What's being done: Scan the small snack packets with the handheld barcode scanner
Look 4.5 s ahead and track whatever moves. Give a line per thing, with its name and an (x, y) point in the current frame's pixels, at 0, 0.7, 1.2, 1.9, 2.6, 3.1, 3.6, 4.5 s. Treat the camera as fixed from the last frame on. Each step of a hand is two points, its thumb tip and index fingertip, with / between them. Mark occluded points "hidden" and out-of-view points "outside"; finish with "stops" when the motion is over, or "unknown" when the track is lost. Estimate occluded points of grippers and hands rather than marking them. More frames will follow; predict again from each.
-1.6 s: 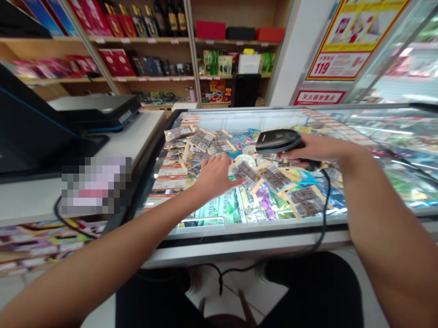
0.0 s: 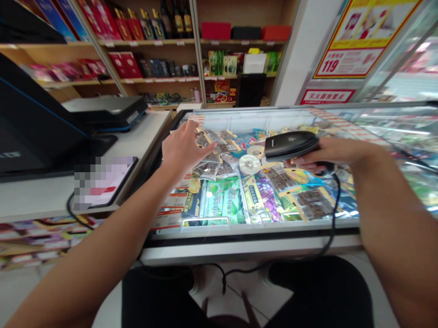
black and yellow barcode scanner: (298, 147) (302, 137) (306, 133) (297, 153) (374, 99) outside outside (352, 127)
small brown snack packet: (280, 179) (280, 179) (241, 168) (233, 172) (217, 163) stops
small brown snack packet: (315, 202) (315, 202) (315, 202) (315, 202) (315, 202) (316, 199) (292, 169) hidden
left hand: (215, 144)/(199, 130) (262, 198)/(266, 169) (238, 178)/(240, 164) (217, 182)/(231, 162) (234, 183)/(241, 175) (300, 240)/(313, 217) (322, 199)/(307, 177) (303, 142)/(292, 135)
right hand: (293, 164)/(312, 167) (292, 155)/(301, 156) (295, 152)/(303, 152) (296, 172)/(314, 169) (374, 87)/(354, 104) outside outside (352, 115)/(343, 123)

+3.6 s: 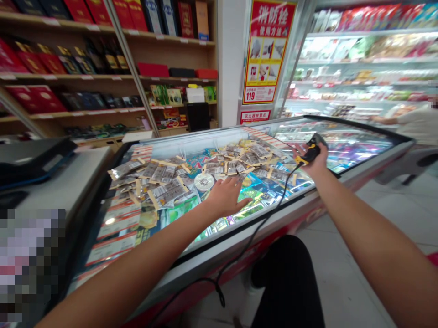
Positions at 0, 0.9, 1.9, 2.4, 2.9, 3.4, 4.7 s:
black and yellow barcode scanner: (313, 147) (263, 141) (283, 129) (299, 132) (299, 119) (229, 126) (221, 143)
small brown snack packet: hidden hidden hidden (226, 147) (201, 138) (144, 160) (133, 171)
left hand: (251, 198)/(243, 184) (235, 158)/(230, 153) (219, 151)/(216, 149) (230, 149)/(228, 144) (198, 141)/(197, 132) (139, 160)/(139, 153) (139, 169)/(121, 153)
right hand: (317, 145)/(306, 146) (261, 134)/(257, 140) (289, 126)/(283, 129) (297, 139)/(290, 140) (295, 124)/(289, 128) (221, 130)/(221, 132) (213, 144)/(216, 148)

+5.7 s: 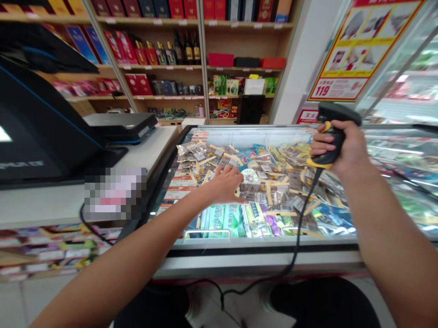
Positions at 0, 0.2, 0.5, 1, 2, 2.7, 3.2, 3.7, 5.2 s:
black and yellow barcode scanner: (336, 126) (333, 126) (327, 128) (291, 154) (300, 144) (311, 136) (309, 139) (308, 140) (295, 148)
small brown snack packet: (252, 192) (251, 183) (213, 217) (213, 217) (213, 217) (220, 196) (243, 172) (261, 152) (224, 143)
small brown snack packet: hidden hidden (237, 167) (229, 158) (203, 147) hidden hidden hidden hidden
left hand: (248, 205)/(242, 186) (243, 195)/(244, 173) (231, 172)/(238, 161) (225, 158)/(229, 143) (201, 144)/(197, 138) (217, 206)/(217, 204) (261, 172)/(250, 169) (263, 158)/(261, 140) (224, 147)/(223, 140)
right hand: (327, 127)/(326, 128) (324, 129)/(323, 130) (316, 131)/(315, 133) (283, 166)/(285, 170) (291, 144)/(289, 151) (303, 136)/(298, 143) (300, 138)/(295, 144) (298, 137)/(297, 146) (286, 153)/(287, 162)

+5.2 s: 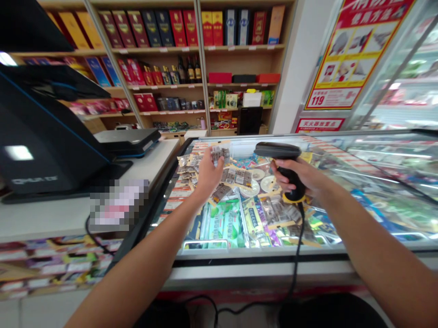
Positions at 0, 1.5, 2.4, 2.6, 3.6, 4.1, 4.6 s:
black and yellow barcode scanner: (283, 159) (282, 167) (290, 157) (289, 157) (298, 153) (286, 162) (286, 163)
small brown snack packet: hidden (229, 160) (213, 155) (204, 156) hidden hidden hidden
small brown snack packet: hidden hidden hidden hidden (268, 197) (240, 167) (228, 161)
left hand: (220, 158)/(219, 153) (229, 162)/(222, 154) (212, 155)/(203, 148) (210, 161)/(202, 151) (278, 203)/(266, 198) (237, 169)/(230, 164) (229, 166)/(224, 159)
right hand: (274, 164)/(277, 172) (276, 176)/(281, 180) (279, 161)/(286, 167) (279, 160)/(288, 167) (288, 153)/(290, 161) (278, 169)/(284, 176) (279, 170)/(285, 178)

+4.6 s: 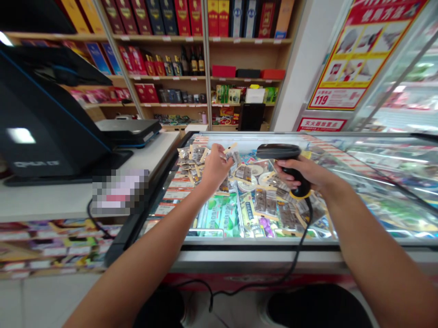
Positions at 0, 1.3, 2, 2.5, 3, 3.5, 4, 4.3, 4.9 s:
black and yellow barcode scanner: (284, 158) (285, 157) (276, 165) (279, 160) (281, 158) (293, 149) (296, 147) (292, 151) (280, 166)
small brown snack packet: (228, 154) (234, 161) stops
small brown snack packet: (266, 200) (268, 202) (222, 155) (217, 148) (216, 161) (218, 161) (218, 161) (218, 161) hidden
small brown snack packet: hidden (288, 214) (288, 214) (288, 214) (288, 214) (288, 214) (288, 214) (281, 214) (232, 161)
left hand: (228, 159)/(224, 152) (271, 214)/(264, 192) (222, 154)/(216, 147) (210, 142)/(205, 140) (207, 156)/(211, 154) (263, 195)/(266, 187) (284, 226)/(278, 205) (276, 224)/(271, 205) (226, 162)/(227, 155)
right hand: (276, 164)/(282, 172) (277, 160)/(280, 167) (270, 175)/(279, 181) (272, 169)/(279, 175) (273, 165)/(278, 169) (283, 151)/(285, 158) (286, 148)/(287, 154) (282, 153)/(285, 159) (275, 176)/(287, 183)

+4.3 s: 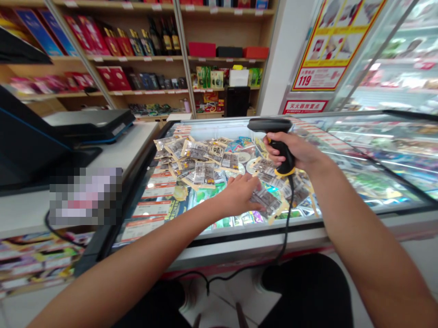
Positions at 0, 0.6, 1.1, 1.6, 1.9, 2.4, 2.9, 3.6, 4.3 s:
black and yellow barcode scanner: (275, 134) (264, 151) (265, 145) (268, 143) (270, 139) (266, 145) (278, 156) (264, 164) (277, 158)
small brown snack packet: (266, 200) (213, 151) (202, 132) (202, 147) hidden hidden hidden hidden hidden
small brown snack packet: hidden hidden hidden hidden hidden (256, 179) (248, 184) (232, 157) (215, 141)
left hand: (263, 210)/(258, 192) (208, 152)/(208, 145) (197, 140)/(206, 138) (201, 154)/(204, 163) (252, 189)/(261, 177) (254, 186)/(252, 183) (245, 185)/(241, 166) (232, 162)/(230, 152) (216, 144)/(208, 130)
right hand: (265, 137)/(268, 144) (259, 162)/(271, 168) (258, 158)/(268, 162) (260, 153)/(269, 157) (263, 142)/(264, 149) (263, 141)/(256, 149) (269, 152)/(270, 157) (256, 173)/(263, 180) (269, 165)/(271, 171)

